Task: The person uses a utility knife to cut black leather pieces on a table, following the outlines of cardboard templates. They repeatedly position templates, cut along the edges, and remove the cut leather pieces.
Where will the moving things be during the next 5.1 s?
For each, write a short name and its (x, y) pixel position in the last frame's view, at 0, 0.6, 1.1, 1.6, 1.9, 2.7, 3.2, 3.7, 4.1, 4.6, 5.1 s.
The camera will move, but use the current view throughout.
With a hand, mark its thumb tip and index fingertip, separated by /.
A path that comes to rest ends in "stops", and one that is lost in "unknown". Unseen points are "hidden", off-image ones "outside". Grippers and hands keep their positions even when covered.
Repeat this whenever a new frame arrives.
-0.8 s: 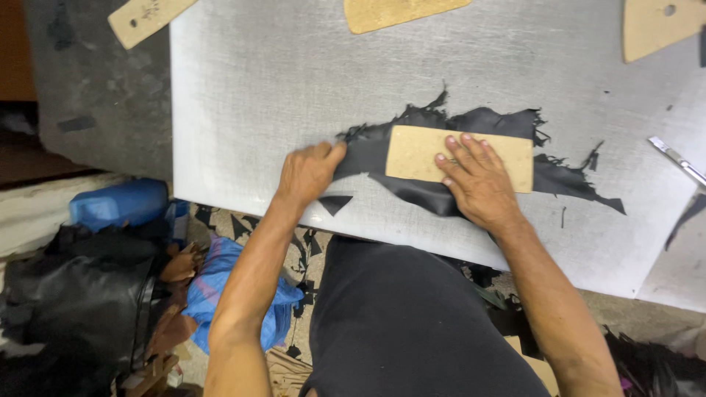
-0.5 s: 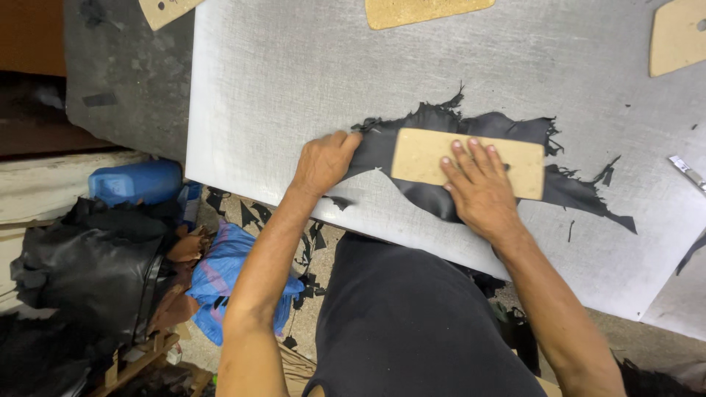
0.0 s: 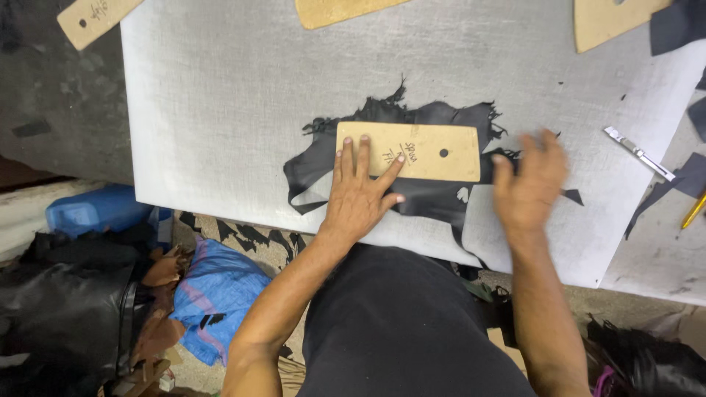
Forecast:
cardboard template with hole and handwriting: (408, 152) (393, 161) stops
silver utility knife: (639, 153) (639, 153) (639, 153) (639, 153) (604, 130) (371, 121) (381, 64) (395, 125) (503, 150) (419, 141) (418, 139)
left hand: (404, 201)/(401, 159) (412, 207)/(404, 160) (414, 202)/(406, 156) (415, 207)/(409, 162) (425, 224)/(416, 172) (433, 210)/(411, 158) (434, 210)/(420, 161) (428, 211)/(418, 171) (413, 210)/(408, 171) (415, 226)/(414, 177) (419, 229)/(419, 175)
right hand: (494, 156)/(519, 135) (481, 178)/(488, 169) (471, 182)/(473, 174) (644, 211)/outside (607, 136)/(623, 109) (364, 153)/(346, 147) (368, 93)/(341, 89) (369, 140)/(351, 118) (512, 151)/(494, 138) (407, 140)/(394, 129) (407, 151)/(414, 126)

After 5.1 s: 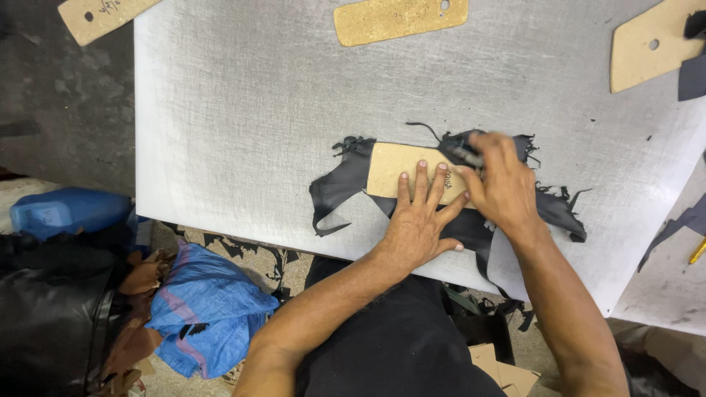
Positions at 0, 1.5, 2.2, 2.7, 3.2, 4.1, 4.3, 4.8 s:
cardboard template with hole and handwriting: (425, 174) (425, 174) (425, 174) (425, 174) (425, 174) (464, 168) (551, 127) (629, 82)
silver utility knife: (469, 157) (495, 244) (424, 226) (371, 213) (379, 206) (529, 222) (542, 222) (489, 248)
rectangular black leather panel: hidden hidden hidden hidden hidden (474, 148) (551, 122) (659, 53)
left hand: (461, 250)/(467, 194) (469, 233)/(484, 191) (423, 195)/(450, 197) (413, 175)/(450, 182) (401, 168)/(446, 178) (440, 157)/(465, 141) (541, 111)/(560, 110) (489, 107)/(503, 73)
right hand: (462, 169)/(473, 145) (491, 247)/(496, 234) (605, 372)/(600, 370) (377, 221)/(366, 210) (393, 220)/(380, 201) (534, 218)/(537, 220) (552, 214)/(554, 214) (495, 238)/(498, 240)

